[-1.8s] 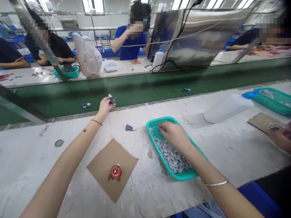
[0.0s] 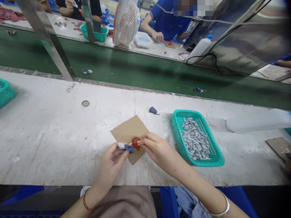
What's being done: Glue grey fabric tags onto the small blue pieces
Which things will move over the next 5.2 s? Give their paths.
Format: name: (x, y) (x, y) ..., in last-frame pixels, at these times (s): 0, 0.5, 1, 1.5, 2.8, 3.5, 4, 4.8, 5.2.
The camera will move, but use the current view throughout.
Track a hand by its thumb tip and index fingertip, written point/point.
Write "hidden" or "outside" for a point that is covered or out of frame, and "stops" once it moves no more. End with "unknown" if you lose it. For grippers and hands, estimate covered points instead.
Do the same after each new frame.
small blue piece with grey tip: (127, 147) (126, 148) (125, 148) (127, 155) (109, 110) (108, 107) stops
small blue piece with grey tip: (154, 110) (154, 110) (154, 110) (154, 110) (154, 110) (153, 111) (125, 116) (121, 146) (122, 146)
grey fabric tag: (137, 142) (134, 145) (130, 148) (133, 157) hidden hidden hidden hidden hidden
grey fabric tag: hidden hidden hidden hidden hidden (183, 130) (157, 148) (148, 149) (146, 149)
left hand: (128, 150)/(129, 146) (129, 151)/(129, 146) (128, 151)/(128, 147) (129, 157)/(131, 151) (114, 112)/(113, 106) (157, 113)/(161, 112) (134, 116)/(134, 112) (124, 147)/(125, 143) (125, 147)/(125, 143)
right hand: (141, 143)/(137, 146) (135, 146)/(134, 143) (130, 149)/(129, 149) (136, 143)/(130, 145) (196, 137)/(190, 133) (187, 133)/(180, 132) (163, 146)/(158, 146) (153, 151)/(148, 149) (151, 151)/(147, 150)

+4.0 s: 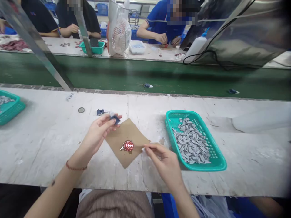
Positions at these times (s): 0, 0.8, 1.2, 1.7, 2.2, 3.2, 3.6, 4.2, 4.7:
small blue piece with grey tip: (115, 119) (113, 149) (114, 150) (115, 151) (117, 151) (117, 151) (118, 151) (127, 149) (127, 149)
grey fabric tag: (143, 149) (137, 151) (136, 152) (137, 153) (126, 140) (124, 142) (126, 141) (125, 145) (121, 149)
left hand: (116, 118)/(118, 115) (110, 149)/(112, 145) (111, 149)/(112, 145) (112, 148)/(112, 144) (111, 149)/(113, 146) (112, 149)/(113, 146) (112, 149)/(114, 145) (119, 150)/(122, 144) (121, 151)/(122, 145)
right hand: (148, 147)/(145, 147) (141, 153)/(137, 151) (140, 153)/(137, 153) (140, 154)/(138, 153) (129, 141)/(126, 142) (127, 141)/(126, 146) (128, 141)/(126, 147) (125, 144)/(125, 144) (122, 150)/(121, 151)

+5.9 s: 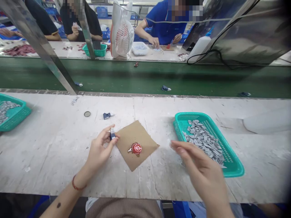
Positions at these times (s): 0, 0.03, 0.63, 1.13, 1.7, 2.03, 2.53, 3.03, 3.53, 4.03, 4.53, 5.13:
small blue piece with grey tip: (108, 116) (108, 116) (110, 116) (118, 88) (103, 86) stops
small blue piece with grey tip: (112, 134) (111, 132) (104, 113) (114, 89) (99, 87) stops
small blue piece with grey tip: (166, 88) (166, 88) (166, 88) (166, 88) (172, 79) (160, 97) (116, 141) (122, 155) (118, 156) (121, 157) (124, 155) (131, 152)
grey fabric tag: hidden hidden hidden hidden (200, 141) (183, 146) (155, 154) (146, 147) (125, 141) (125, 143) (124, 144) (126, 151)
left hand: (117, 136)/(114, 125) (116, 134)/(113, 124) (115, 118)/(116, 116) (125, 87)/(124, 87) (152, 88)/(152, 88) (144, 97)/(147, 101) (117, 140)/(116, 134) (123, 157)/(122, 152) (117, 156)/(117, 152) (117, 157)/(117, 153) (118, 155)/(118, 151) (125, 155)/(126, 148)
right hand: (179, 148)/(172, 144) (184, 146)/(177, 142) (194, 142)/(189, 140) (197, 143)/(191, 141) (205, 143)/(200, 142) (188, 147)/(186, 150) (160, 161)/(153, 157) (151, 149)/(145, 147) (128, 142)/(124, 142) (126, 141)/(123, 144) (127, 142)/(123, 145) (126, 152)/(127, 149)

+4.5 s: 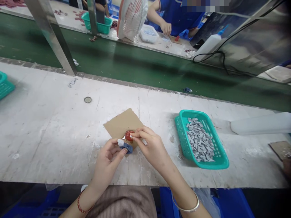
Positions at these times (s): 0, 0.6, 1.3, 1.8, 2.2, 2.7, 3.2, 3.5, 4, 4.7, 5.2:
small blue piece with grey tip: (126, 146) (131, 143) (132, 146) (111, 134) (99, 77) (95, 73) stops
small blue piece with grey tip: (188, 90) (188, 90) (188, 90) (188, 90) (188, 90) (188, 90) (172, 75) (151, 98) (124, 112) (121, 112) (120, 112)
grey fabric tag: (131, 136) (140, 144) (145, 152) (132, 138) hidden hidden hidden hidden hidden hidden hidden
grey fabric tag: hidden hidden hidden hidden hidden hidden (201, 123) (162, 133) (133, 133) (128, 133) (130, 133)
left hand: (126, 147)/(125, 143) (135, 148)/(136, 140) (143, 152)/(144, 142) (140, 140)/(137, 130) (120, 80)/(116, 77) (150, 78)/(149, 75) (157, 80)/(156, 79) (141, 96)/(135, 94) (127, 116)/(124, 111) (127, 117)/(125, 111) (126, 115)/(121, 111)
right hand: (135, 134)/(130, 137) (140, 146)/(140, 143) (149, 146)/(145, 147) (188, 136)/(178, 137) (195, 125)/(190, 124) (193, 126)/(189, 126) (199, 124)/(201, 126) (167, 134)/(164, 135) (136, 134)/(130, 132) (133, 134)/(128, 135) (134, 134)/(128, 136)

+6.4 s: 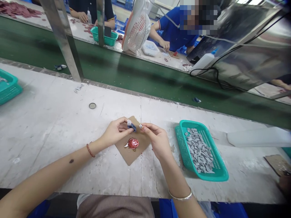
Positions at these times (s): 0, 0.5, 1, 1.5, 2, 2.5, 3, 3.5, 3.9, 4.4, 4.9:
small blue piece with grey tip: (131, 125) (131, 126) (127, 126) (121, 121) (123, 110) (120, 82) (107, 78) stops
small blue piece with grey tip: (197, 100) (197, 100) (197, 100) (197, 100) (197, 100) (197, 100) (239, 89) (272, 95) (144, 122) (133, 131) (131, 130)
grey fabric tag: (140, 127) (134, 126) (133, 125) hidden hidden hidden hidden hidden hidden hidden hidden
grey fabric tag: hidden hidden hidden hidden hidden hidden hidden (204, 139) (151, 145) (148, 144) (139, 144)
left hand: (134, 129)/(132, 126) (134, 129)/(131, 127) (136, 127)/(133, 123) (138, 123)/(135, 119) (150, 112)/(147, 107) (139, 84)/(138, 83) (170, 93)/(172, 89) (154, 97)/(156, 96) (133, 121)/(133, 117) (133, 133)/(136, 130) (133, 133)/(135, 130)
right hand: (141, 127)/(140, 125) (135, 126)/(134, 126) (135, 123)/(136, 126) (146, 123)/(139, 123) (197, 144)/(191, 142) (198, 145)/(191, 142) (192, 142)/(187, 140) (203, 141)/(200, 136) (152, 147)/(150, 144) (149, 145)/(147, 144) (141, 147)/(137, 146)

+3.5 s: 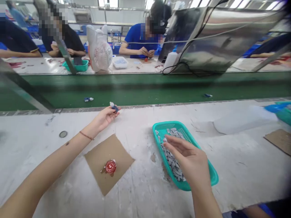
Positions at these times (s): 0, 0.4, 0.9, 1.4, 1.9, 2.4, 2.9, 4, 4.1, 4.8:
small blue piece with grey tip: (114, 107) (74, 147) (77, 156) (77, 154) (77, 155) (76, 158) (73, 159) (76, 158) (79, 156) (102, 97)
grey fabric tag: (165, 140) (121, 161) (114, 161) (103, 164) (103, 164) (103, 167) (94, 153) hidden hidden hidden
left hand: (116, 109)/(118, 108) (92, 141)/(96, 136) (94, 154)/(99, 149) (94, 154)/(99, 149) (94, 155)/(99, 149) (94, 155)/(97, 152) (93, 158)/(95, 153) (94, 153)/(97, 146) (94, 151)/(98, 144) (101, 101)/(101, 97)
right hand: (164, 143)/(163, 138) (122, 162)/(120, 160) (115, 162)/(113, 161) (105, 166)/(102, 167) (106, 166)/(101, 168) (104, 166)/(102, 167) (92, 155)/(96, 152) (95, 159)/(93, 157) (98, 160)/(94, 157) (225, 115)/(264, 121)

